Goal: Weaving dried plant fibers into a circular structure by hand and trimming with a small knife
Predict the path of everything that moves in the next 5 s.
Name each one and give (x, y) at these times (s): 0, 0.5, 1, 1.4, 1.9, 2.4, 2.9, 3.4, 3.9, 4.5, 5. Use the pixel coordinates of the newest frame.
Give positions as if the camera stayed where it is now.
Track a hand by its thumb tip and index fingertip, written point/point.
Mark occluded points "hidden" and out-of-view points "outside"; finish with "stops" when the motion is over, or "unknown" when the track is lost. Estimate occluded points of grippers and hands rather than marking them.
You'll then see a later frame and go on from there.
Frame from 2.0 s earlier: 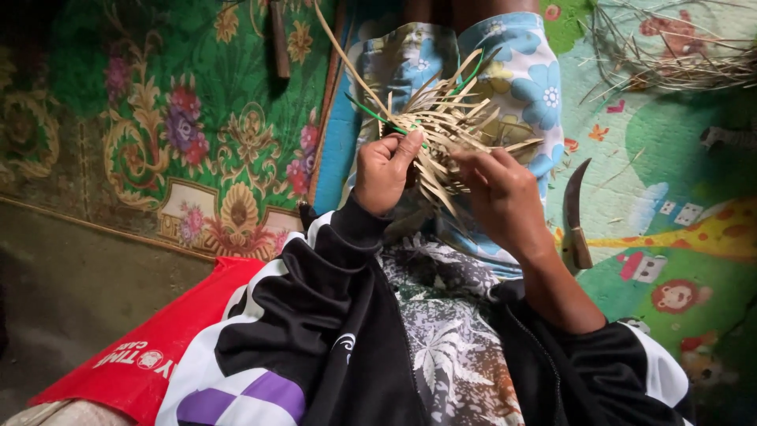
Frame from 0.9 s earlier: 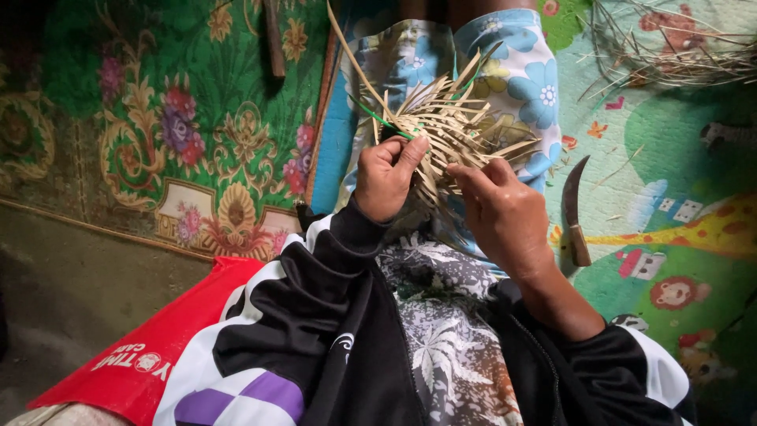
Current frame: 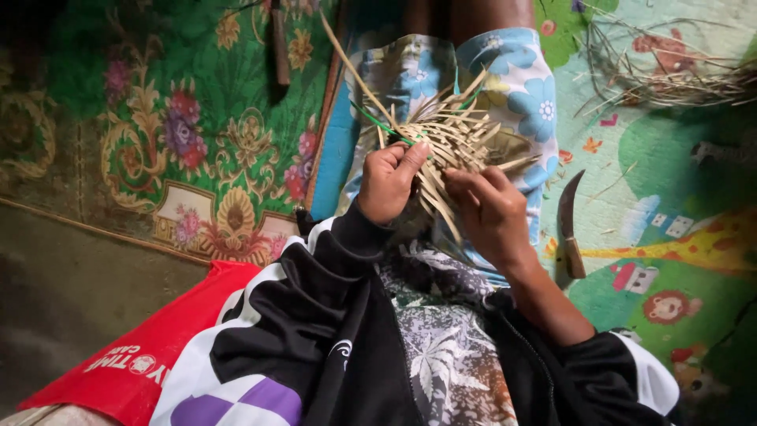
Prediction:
small woven fiber basket with loose strands: (440, 147) (436, 147) (422, 145) stops
left hand: (428, 145)/(415, 185) (422, 148)/(420, 175) (408, 165)/(395, 173) (388, 160)/(386, 156) (405, 164)/(415, 155) (396, 155)/(413, 137) (410, 171)/(402, 168) (396, 153)/(380, 152) (396, 147)/(381, 152) (397, 153)/(383, 154) (398, 160)/(389, 157)
right hand: (451, 183)/(444, 178) (450, 185)/(445, 179) (432, 191)/(427, 183) (431, 191)/(427, 183) (427, 193)/(426, 184) (426, 194)/(425, 183) (426, 187)/(422, 171) (427, 193)/(417, 171) (432, 195)/(416, 172) (443, 195)/(429, 177) (439, 194)/(427, 174)

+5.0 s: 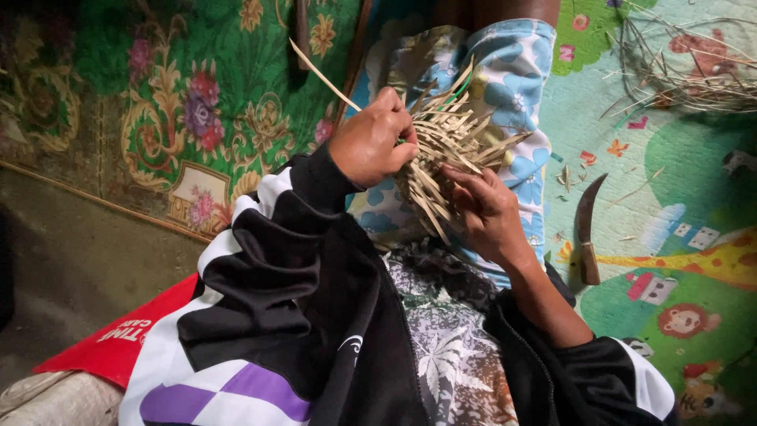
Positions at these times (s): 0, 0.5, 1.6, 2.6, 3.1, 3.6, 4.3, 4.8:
small woven fiber basket with loose strands: (438, 144) (438, 143) (438, 142) (436, 142) (435, 142) (436, 143) (461, 142) (448, 144)
left hand: (413, 154)/(404, 150) (412, 148)/(406, 145) (407, 145)/(401, 144) (408, 150)/(401, 147) (406, 149)/(402, 147) (414, 157)/(413, 151) (436, 166)/(441, 158) (438, 146)/(440, 145)
right hand: (453, 192)/(442, 171) (453, 189)/(442, 170) (455, 187)/(443, 171) (454, 188)/(443, 168) (455, 186)/(444, 169) (454, 191)/(441, 171) (580, 208)/(594, 171) (463, 151)/(472, 150)

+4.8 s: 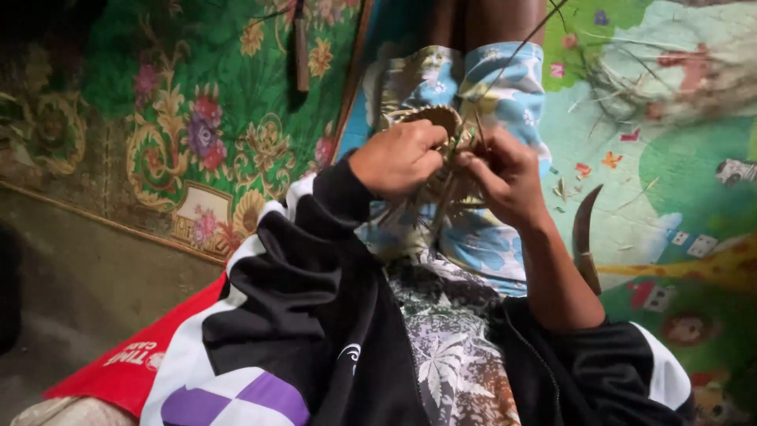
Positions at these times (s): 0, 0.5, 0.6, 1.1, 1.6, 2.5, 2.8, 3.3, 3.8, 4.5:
small woven fiber basket with loose strands: (442, 154) (444, 156) (444, 165) (437, 168) (438, 167) (439, 168) (436, 168) (442, 165) (440, 173) (438, 176)
left hand: (432, 156)/(435, 155) (431, 157)/(442, 149) (429, 164)/(442, 160) (437, 156)/(427, 166) (432, 163)/(433, 162) (438, 138)/(430, 152) (437, 133)/(428, 151) (443, 161)/(433, 151) (446, 138)/(433, 161) (446, 140)/(430, 162)
right hand: (457, 160)/(465, 159) (472, 161)/(473, 146) (484, 161)/(477, 144) (444, 174)/(461, 171) (466, 148)/(468, 144) (468, 161)/(456, 153) (443, 176)/(452, 163) (466, 171)/(456, 165) (452, 155)/(455, 149) (445, 155)/(445, 156)

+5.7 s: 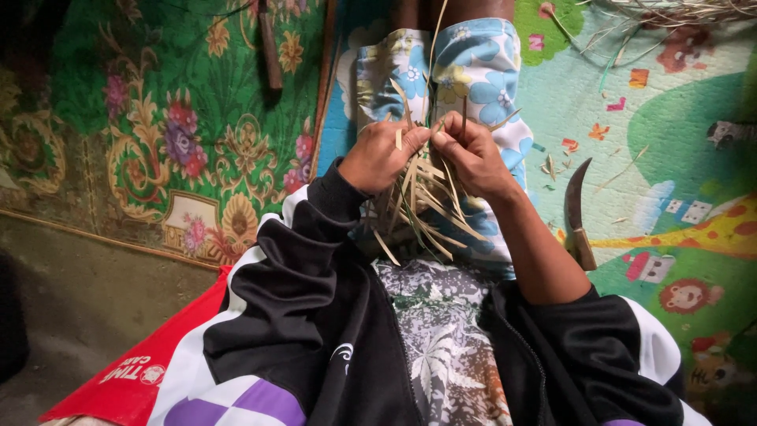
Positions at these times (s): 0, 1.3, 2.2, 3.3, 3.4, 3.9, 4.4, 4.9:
small woven fiber basket with loose strands: (423, 163) (425, 164) (432, 148) (425, 122) (424, 122) (425, 124) (428, 121) (429, 127)
left hand: (428, 129)/(411, 153) (430, 132)/(415, 153) (416, 118)/(400, 149) (404, 113)/(413, 129) (404, 113)/(414, 129) (408, 115)/(415, 131) (412, 113)/(418, 128) (414, 118)/(419, 135)
right hand: (433, 138)/(432, 147) (436, 140)/(437, 141) (574, 120)/(512, 118) (454, 161)/(429, 140) (458, 163)/(429, 140) (460, 161)/(431, 139) (454, 159)/(435, 136) (438, 165)/(429, 144)

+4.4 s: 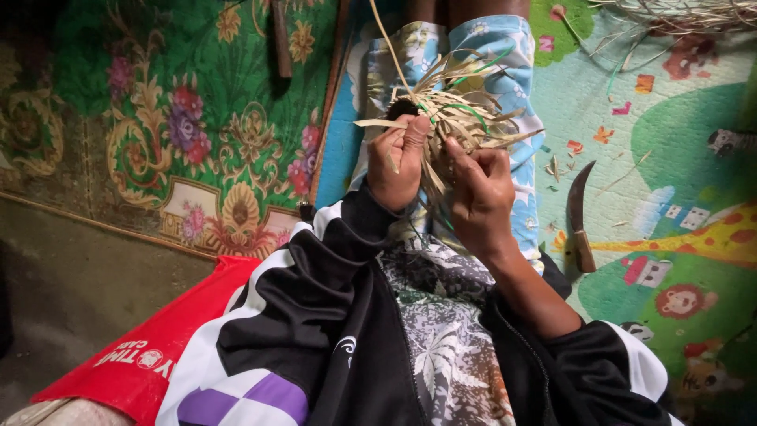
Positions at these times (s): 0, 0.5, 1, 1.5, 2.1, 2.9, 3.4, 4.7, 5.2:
small woven fiber basket with loose strands: (439, 127) (438, 132) (444, 139) (454, 136) (450, 142) (452, 148) (452, 156) (448, 146) (451, 148)
curved knife with wooden handle: (576, 220) (576, 220) (576, 220) (576, 220) (576, 220) (553, 141) (501, 123) (604, 185) (585, 216)
left hand: (425, 117)/(429, 133) (423, 122)/(427, 139) (364, 109)/(367, 110) (438, 129)/(455, 101) (437, 111)/(437, 96) (441, 113)/(446, 117) (452, 118)/(454, 131) (431, 126)/(451, 109) (452, 141)/(463, 137)
right hand: (463, 166)/(446, 142) (445, 171)/(438, 149) (443, 180)/(439, 156) (441, 199)/(443, 179) (585, 191)/(604, 190) (507, 116)/(531, 112) (451, 111)/(477, 114) (591, 167)/(593, 186) (567, 168)/(572, 175)

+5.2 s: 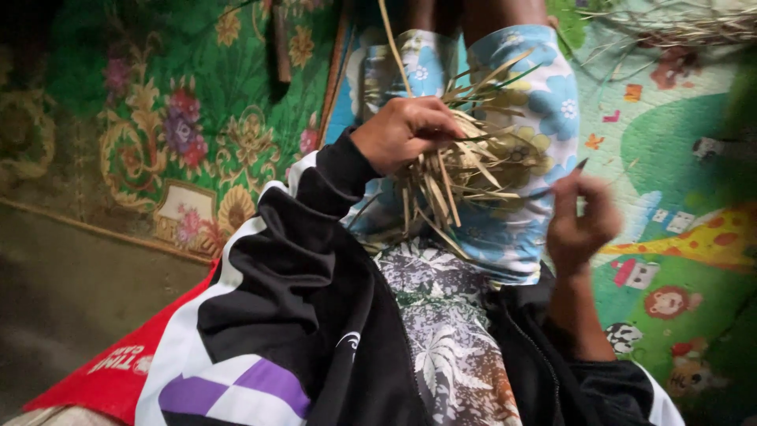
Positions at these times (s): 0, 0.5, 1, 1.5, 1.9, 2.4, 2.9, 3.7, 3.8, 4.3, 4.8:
small woven fiber basket with loose strands: (450, 149) (443, 151) (439, 146) stops
left hand: (450, 143)/(461, 139) (450, 151)/(451, 140) (422, 132)/(409, 138) (418, 127)/(405, 134) (418, 125)/(405, 134) (416, 122)/(407, 131) (417, 128)/(408, 133) (419, 129)/(405, 129) (419, 132)/(407, 137) (412, 139)/(390, 144) (437, 153)/(427, 166)
right hand: (557, 173)/(561, 179) (437, 178)/(441, 169) (441, 184)/(443, 166) (453, 189)/(443, 166) (455, 191)/(446, 173) (455, 189)/(447, 174) (455, 192)/(447, 174) (456, 188)/(451, 173) (456, 187)/(451, 174) (456, 177)/(458, 175) (451, 161)/(447, 158)

